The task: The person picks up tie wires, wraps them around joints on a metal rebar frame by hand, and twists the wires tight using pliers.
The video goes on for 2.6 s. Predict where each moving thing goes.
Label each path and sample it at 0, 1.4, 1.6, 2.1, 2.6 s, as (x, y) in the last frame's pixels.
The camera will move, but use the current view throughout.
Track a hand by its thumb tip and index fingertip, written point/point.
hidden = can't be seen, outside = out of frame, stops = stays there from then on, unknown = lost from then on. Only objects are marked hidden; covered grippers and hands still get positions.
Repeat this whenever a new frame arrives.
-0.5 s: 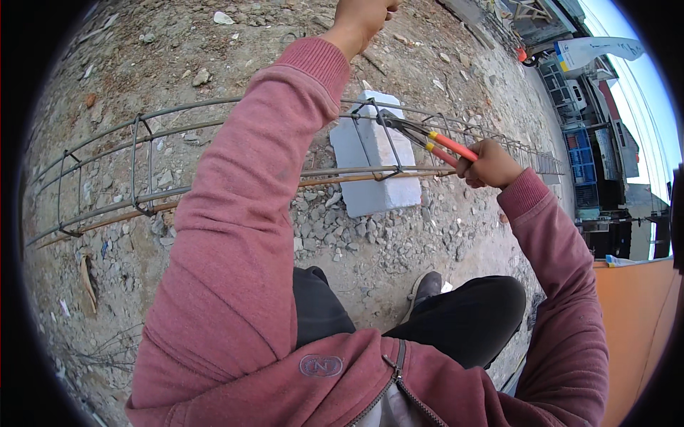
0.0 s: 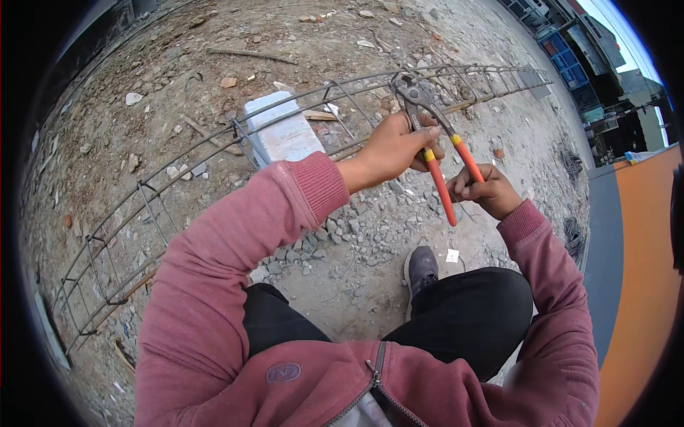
pliers with orange and yellow handles: (433, 141) hidden (438, 208) stops
thin metal tie wire: hidden (398, 185) (394, 168) (369, 144) (367, 140)
left hand: (433, 129)/(428, 129) (386, 150)/(382, 129) (361, 120)/(338, 109) (348, 119)/(333, 106) (366, 137)/(356, 127)
right hand: (468, 196)/(460, 189) (404, 188)/(397, 192) (403, 172)/(396, 174) (376, 149)/(369, 150) (364, 140)/(364, 141)

